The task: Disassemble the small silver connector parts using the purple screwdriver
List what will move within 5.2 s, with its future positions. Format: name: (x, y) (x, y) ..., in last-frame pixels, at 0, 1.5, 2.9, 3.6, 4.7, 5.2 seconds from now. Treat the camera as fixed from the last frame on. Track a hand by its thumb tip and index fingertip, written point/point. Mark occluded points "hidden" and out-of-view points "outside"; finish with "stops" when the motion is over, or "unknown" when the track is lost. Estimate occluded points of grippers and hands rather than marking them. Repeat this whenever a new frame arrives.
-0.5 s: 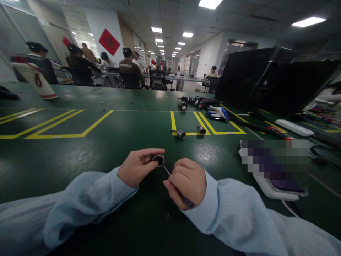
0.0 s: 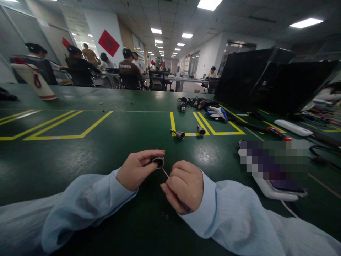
purple screwdriver: (177, 194) (178, 197) (177, 195) (175, 193) (185, 163) (188, 167)
right hand: (164, 186)/(171, 191) (164, 189)/(171, 195) (163, 188)/(170, 193) (163, 187)/(170, 192) (182, 150)/(179, 163) (177, 157)/(177, 170)

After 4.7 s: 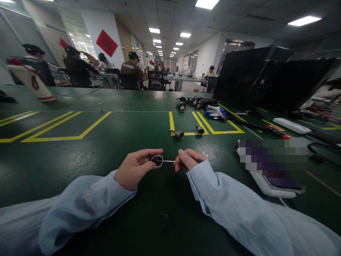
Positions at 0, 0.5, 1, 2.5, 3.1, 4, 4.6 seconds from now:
purple screwdriver: (182, 162) (185, 167) (178, 178) (175, 184) stops
right hand: (178, 149)/(176, 163) (174, 156)/(174, 169) (168, 172)/(171, 181) (162, 181)/(167, 185) (164, 177)/(168, 184) stops

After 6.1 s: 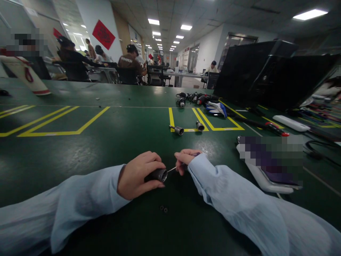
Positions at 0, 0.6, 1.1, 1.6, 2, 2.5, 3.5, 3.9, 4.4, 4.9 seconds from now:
silver cylindrical connector: (159, 175) (158, 172) (153, 172) (154, 171) (152, 171) (153, 171) (151, 169) (156, 170) (151, 159) (157, 152)
purple screwdriver: (184, 163) (187, 164) (183, 165) (186, 187) (186, 189) (186, 194) (185, 185) (175, 192) (188, 161) (184, 172)
tiny metal ring: (166, 210) (166, 210) (166, 210) (166, 210) (166, 210) (166, 210) (166, 210) (162, 193) (158, 171) hidden
left hand: (163, 183)/(166, 171) (164, 181)/(164, 168) (166, 178)/(159, 173) (157, 170)/(160, 174) (153, 170)/(159, 174) (152, 170)/(159, 174) (161, 172)/(158, 169) (162, 172)/(162, 170) (162, 164)/(164, 152) (160, 159)/(162, 144)
right hand: (174, 153)/(178, 165) (175, 152)/(179, 168) (179, 150)/(181, 166) (168, 180)/(175, 192) (167, 181)/(175, 194) (167, 183)/(175, 198) (168, 178)/(180, 193) (159, 186)/(173, 197) (186, 146)/(190, 163) (171, 166)/(175, 176)

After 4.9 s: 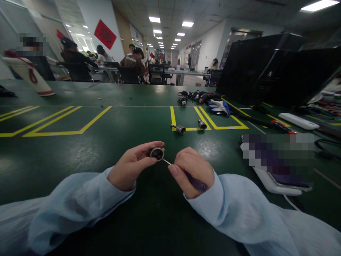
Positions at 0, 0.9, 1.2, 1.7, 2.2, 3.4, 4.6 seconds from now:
silver cylindrical connector: (157, 153) (157, 154) (157, 156) (157, 157) (158, 157) (154, 155) (155, 161)
purple screwdriver: (185, 175) (186, 171) (185, 173) (185, 170) (185, 170) (181, 186) (180, 174)
tiny metal ring: (158, 206) (158, 206) (158, 206) (158, 206) (158, 206) (158, 206) (155, 182)
left hand: (160, 160)/(163, 144) (163, 159)/(164, 144) (161, 158)/(165, 146) (162, 158)/(166, 147) (163, 158)/(167, 147) (158, 158)/(161, 145) (159, 167)/(158, 153)
right hand: (171, 169)/(176, 179) (171, 163)/(176, 175) (170, 166)/(176, 177) (171, 162)/(177, 175) (171, 162)/(175, 175) (163, 179)/(173, 195) (166, 165)/(173, 180)

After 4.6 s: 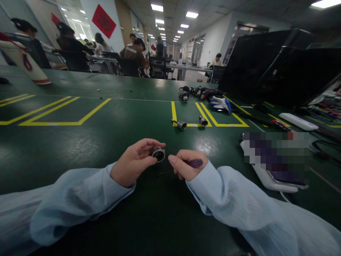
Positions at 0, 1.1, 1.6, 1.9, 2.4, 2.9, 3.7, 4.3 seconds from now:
silver cylindrical connector: (158, 154) (159, 146) (157, 148) (158, 149) (159, 151) (160, 150) (163, 152) (162, 154)
purple screwdriver: (184, 167) (189, 162) (187, 167) (187, 165) (189, 160) (188, 164) stops
left hand: (162, 159)/(161, 146) (163, 147)/(164, 138) (163, 147)/(165, 139) (163, 147)/(167, 140) (163, 151)/(167, 141) (162, 151)/(169, 141) (165, 152)/(166, 144) (165, 153)/(167, 148)
right hand: (169, 158)/(177, 173) (175, 158)/(177, 167) (172, 160)/(176, 170) (174, 158)/(176, 168) (177, 152)/(178, 164) (174, 158)/(177, 169) stops

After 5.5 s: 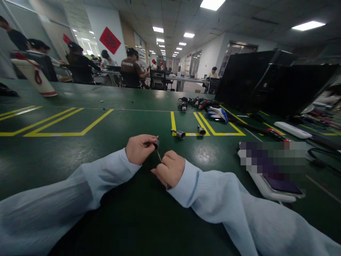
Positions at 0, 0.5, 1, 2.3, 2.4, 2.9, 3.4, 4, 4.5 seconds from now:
silver cylindrical connector: (155, 144) (136, 129) (161, 154) (167, 163) (168, 163) (167, 159) (169, 153) (168, 155) (164, 156)
purple screwdriver: (164, 171) (169, 164) (193, 168) (189, 164) (190, 164) (191, 160) (195, 162) (192, 168) (189, 177)
left hand: (154, 144)/(158, 140) (137, 129)/(137, 126) (163, 154)/(167, 149) (168, 169)/(175, 159) (168, 168)/(175, 159) (170, 166)/(173, 154) (174, 160)/(171, 149) (171, 156)/(173, 148) (167, 154)/(171, 148)
right hand: (153, 167)/(163, 173) (158, 161)/(164, 166) (184, 161)/(186, 172) (176, 159)/(180, 168) (177, 159)/(180, 168) (181, 152)/(182, 163) (185, 155)/(185, 165) (181, 162)/(182, 170) (177, 169)/(178, 176)

